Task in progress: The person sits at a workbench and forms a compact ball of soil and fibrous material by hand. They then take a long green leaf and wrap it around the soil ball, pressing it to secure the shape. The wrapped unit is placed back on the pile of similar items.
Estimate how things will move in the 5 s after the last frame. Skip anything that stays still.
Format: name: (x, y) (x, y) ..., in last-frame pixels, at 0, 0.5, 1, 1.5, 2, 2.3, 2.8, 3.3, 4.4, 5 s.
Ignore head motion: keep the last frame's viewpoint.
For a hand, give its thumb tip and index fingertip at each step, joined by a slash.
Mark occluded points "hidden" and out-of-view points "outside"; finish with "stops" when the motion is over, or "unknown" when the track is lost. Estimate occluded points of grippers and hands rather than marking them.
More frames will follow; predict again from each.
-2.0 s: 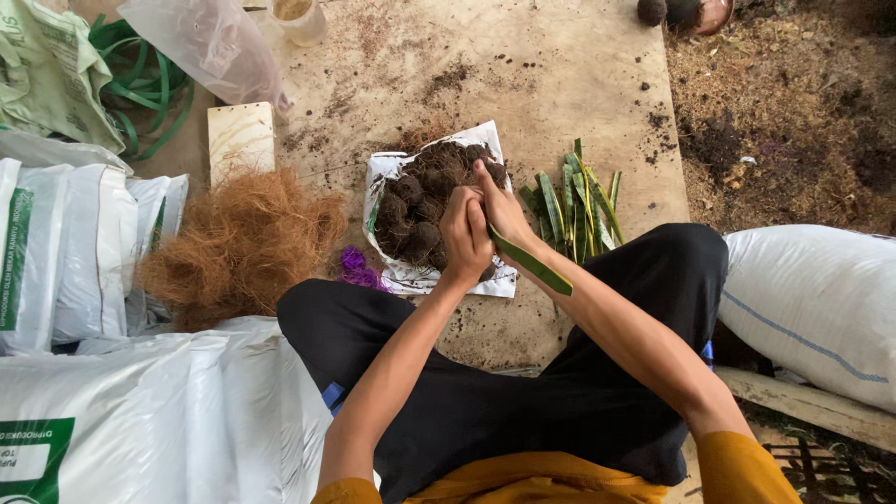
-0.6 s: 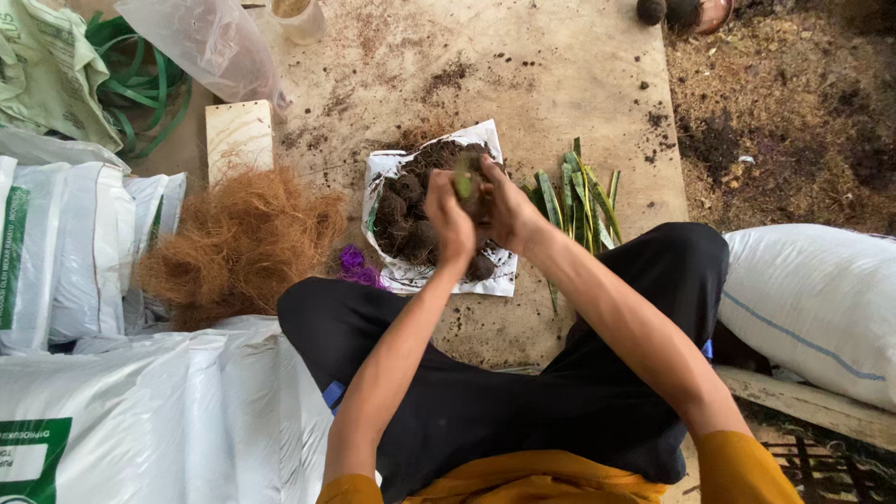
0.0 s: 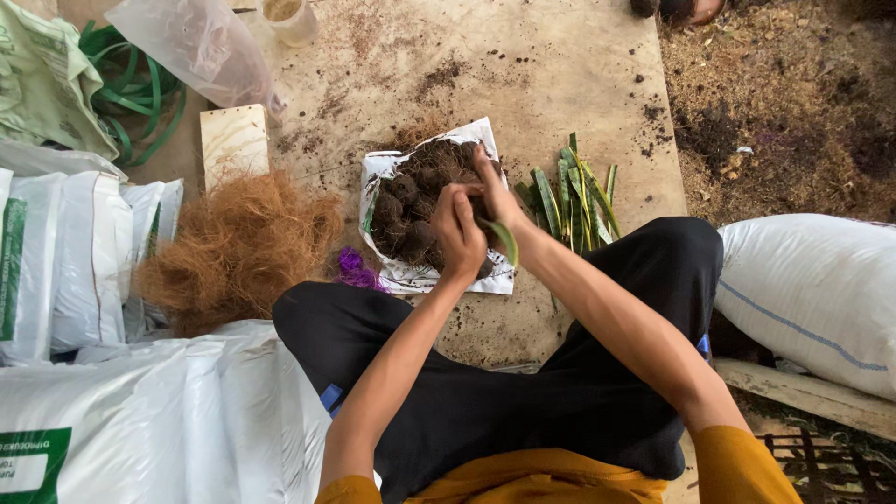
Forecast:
soil ball with a long green leaf: (477, 213) (471, 199) (454, 187) (471, 205) (466, 192) (453, 194) (475, 207) (470, 210) (476, 211) (465, 204)
left hand: (461, 196)/(478, 197) (461, 190)/(470, 186) (405, 167)/(440, 155) (464, 162)/(469, 162) (428, 169)/(449, 167) (411, 162)/(437, 169) (459, 172)/(473, 183) (447, 178)/(459, 193) (456, 177)/(469, 196) (451, 173)/(465, 187)
right hand: (483, 156)/(464, 181) (501, 157)/(460, 177) (482, 157)/(456, 176) (488, 172)/(468, 180) (492, 163)/(473, 174) (516, 155)/(470, 178) (512, 164)/(468, 180) (514, 154)/(455, 156) (538, 145)/(484, 131) (551, 141)/(496, 125)

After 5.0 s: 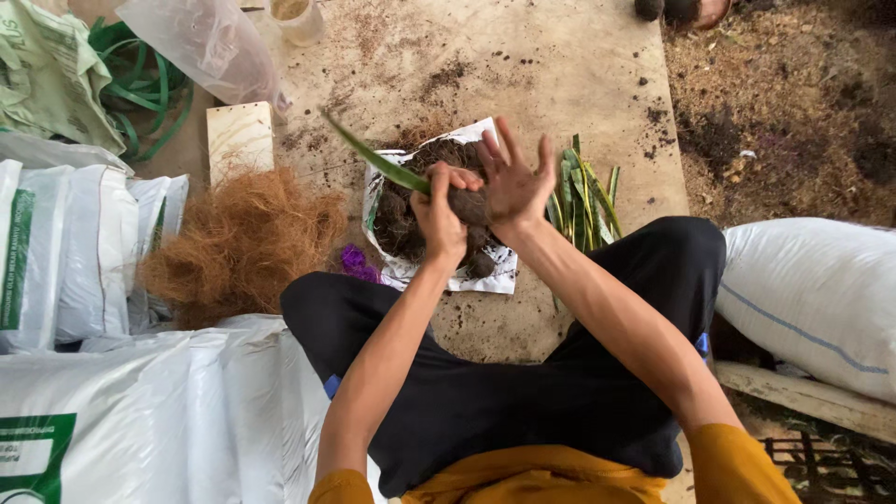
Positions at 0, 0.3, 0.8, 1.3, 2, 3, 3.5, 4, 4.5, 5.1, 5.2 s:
soil ball with a long green leaf: (466, 203) (466, 201) (455, 202) (467, 202) (468, 205) (450, 197) (467, 210) (472, 199) (474, 210) (441, 190) (444, 192)
left hand: (452, 172)/(466, 186) (411, 182)/(450, 179) (393, 185)/(435, 159) (451, 184)/(467, 183) (467, 191)/(469, 183) (412, 173)/(446, 179) (458, 188)/(464, 198) (446, 187)/(467, 185) (458, 192)/(477, 196) (385, 165)/(446, 168) (389, 167)/(448, 166)
right hand: (552, 141)/(498, 125) (546, 143)/(505, 111) (477, 163)/(456, 173) (483, 165)/(452, 186) (485, 170)/(460, 185) (483, 155)/(452, 177) (475, 170)/(455, 202) (491, 160)/(459, 180) (483, 159)/(457, 186) (469, 169)/(450, 195) (465, 170)/(447, 195)

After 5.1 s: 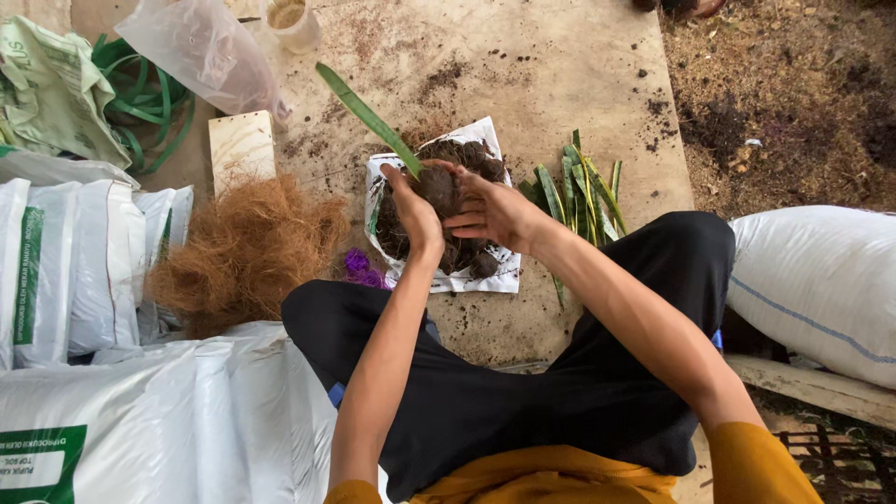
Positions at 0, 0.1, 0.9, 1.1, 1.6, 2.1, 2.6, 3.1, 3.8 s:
soil ball with a long green leaf: (438, 192) (442, 193) (447, 187) (447, 191) (464, 190) (465, 194) (470, 173) (448, 164) (437, 197)
left hand: (381, 168)/(442, 169) (386, 171)/(445, 167) (413, 174)/(449, 170) (413, 172)/(452, 171) (438, 175)/(465, 165) (446, 182)/(458, 169) (464, 182)/(455, 149) (409, 168)/(441, 149) (407, 170)/(441, 169)
right hand: (466, 169)/(448, 196) (462, 170)/(445, 196) (461, 174)/(442, 179) (459, 180)/(452, 180) (470, 167)/(449, 176) (464, 175)/(448, 176) (486, 154)/(472, 156) (475, 177)/(480, 150) (475, 180)/(465, 188)

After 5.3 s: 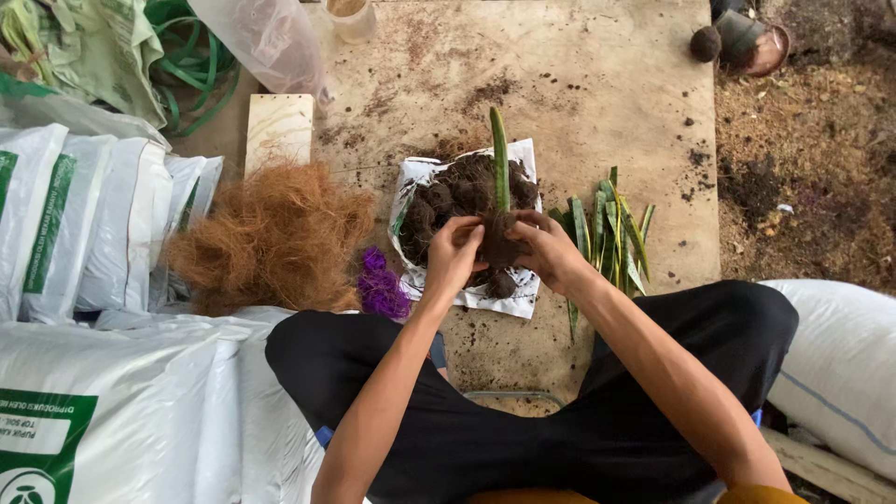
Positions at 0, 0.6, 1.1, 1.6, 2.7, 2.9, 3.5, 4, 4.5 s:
soil ball with a long green leaf: (500, 239) (483, 232) (469, 223) (469, 241) (484, 240) (479, 237) (444, 228) (475, 228) (465, 242)
left hand: (480, 232)/(482, 224) (462, 224)/(468, 229) (451, 217)/(454, 229) (447, 243)/(448, 243) (436, 257)/(431, 254) (447, 257)/(433, 268) (425, 214)/(439, 219) (451, 212)/(457, 197) (438, 227)/(453, 225)
right hand: (515, 222)/(509, 217) (485, 226)/(494, 206) (473, 221)/(476, 203) (467, 229)/(474, 223) (473, 256)/(507, 228) (463, 254)/(496, 222) (439, 251)/(443, 207) (487, 198)/(472, 222) (487, 211)/(452, 238)

